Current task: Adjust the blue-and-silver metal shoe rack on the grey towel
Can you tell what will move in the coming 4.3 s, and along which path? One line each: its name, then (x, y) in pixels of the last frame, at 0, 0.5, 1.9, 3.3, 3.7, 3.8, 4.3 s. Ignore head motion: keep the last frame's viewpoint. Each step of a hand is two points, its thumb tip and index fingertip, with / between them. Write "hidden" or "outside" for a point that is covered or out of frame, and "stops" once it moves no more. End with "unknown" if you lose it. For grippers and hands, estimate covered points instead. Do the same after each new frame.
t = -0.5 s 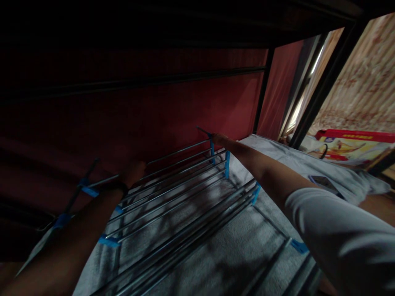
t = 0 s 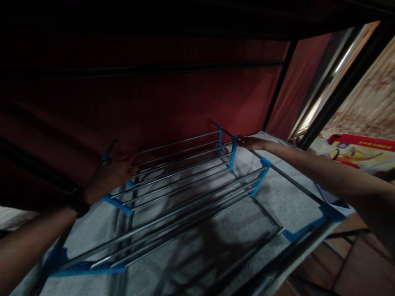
blue-and-silver metal shoe rack: (188, 206) (183, 211) (180, 190) (188, 213) (185, 214) (181, 211) (182, 204)
left hand: (137, 166)/(135, 155) (89, 205)/(92, 203) unknown
right hand: (235, 145)/(235, 140) (258, 160)/(254, 157) (294, 216)/(284, 219) (308, 229)/(292, 229) (306, 229)/(293, 226) (306, 229)/(293, 225) (310, 222)/(294, 225)

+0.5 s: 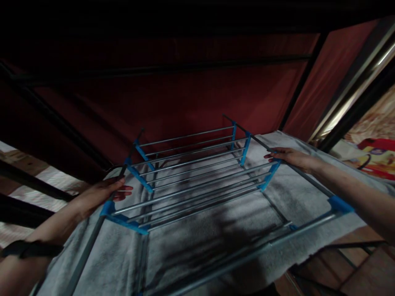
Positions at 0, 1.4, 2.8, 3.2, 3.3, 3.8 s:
blue-and-silver metal shoe rack: (196, 193) (194, 177) (199, 197) (197, 198) (194, 195) (195, 188)
right hand: (269, 155)/(266, 153) (303, 213)/(292, 215) (316, 227)/(300, 225) (315, 227)/(301, 223) (315, 226)/(301, 222) (319, 220)/(302, 222)

